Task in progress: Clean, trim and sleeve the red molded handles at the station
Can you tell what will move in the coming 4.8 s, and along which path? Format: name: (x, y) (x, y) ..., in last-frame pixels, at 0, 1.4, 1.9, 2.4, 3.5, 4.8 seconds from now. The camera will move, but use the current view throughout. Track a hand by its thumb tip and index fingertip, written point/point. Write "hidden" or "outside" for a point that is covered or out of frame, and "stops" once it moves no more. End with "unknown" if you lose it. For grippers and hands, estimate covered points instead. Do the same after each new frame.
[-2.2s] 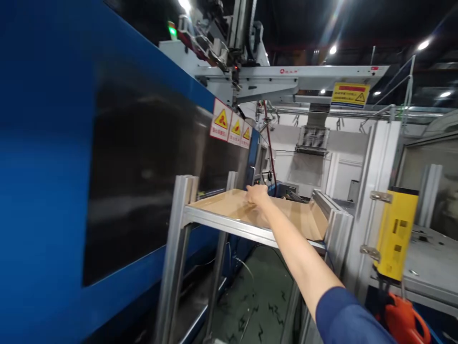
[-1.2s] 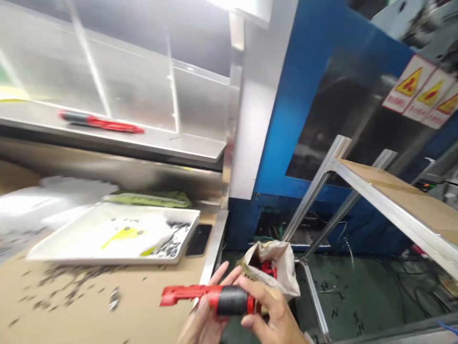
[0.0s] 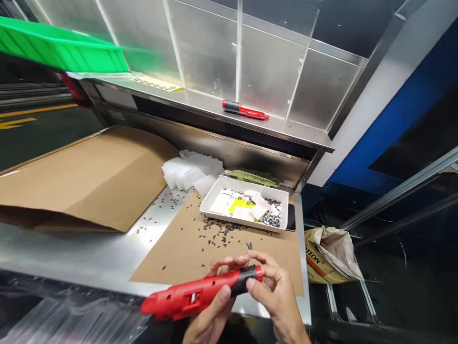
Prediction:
red molded handle with black grip: (203, 291) (136, 250) (189, 244) (115, 241) (163, 238) (168, 249)
metal nail clipper: (249, 247) hidden hidden hidden (238, 248) (180, 268)
right hand: (247, 283)/(240, 281) (180, 238)/(178, 237) (189, 249)/(186, 242) (192, 242)/(199, 244) (233, 239)/(240, 242) (169, 278)/(161, 256)

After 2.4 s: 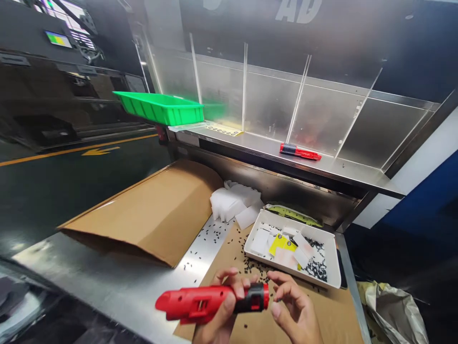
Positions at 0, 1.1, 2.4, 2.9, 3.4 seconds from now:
red molded handle with black grip: (213, 301) (235, 290) (245, 309) (247, 308) (250, 306)
metal nail clipper: hidden (292, 304) outside stops
left hand: (230, 292)/(231, 276) (234, 271)/(248, 265) (237, 296)/(241, 279) (240, 296)/(241, 271) (243, 296)/(244, 267)
right hand: (274, 307)/(272, 305) (291, 292)/(295, 296) outside/(261, 334) outside/(264, 335) outside/(271, 335)

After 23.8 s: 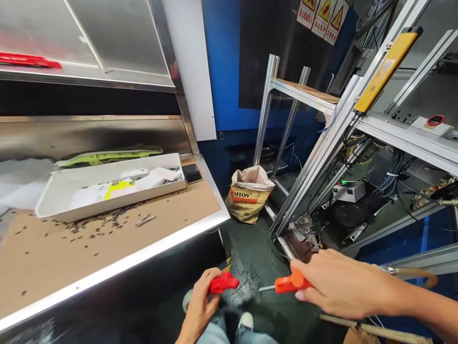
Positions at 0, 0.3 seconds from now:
red molded handle with black grip: (223, 283) (237, 283)
orange air blow gun: (292, 282) (294, 265)
left hand: (215, 294)/(223, 278) (219, 295)/(231, 271)

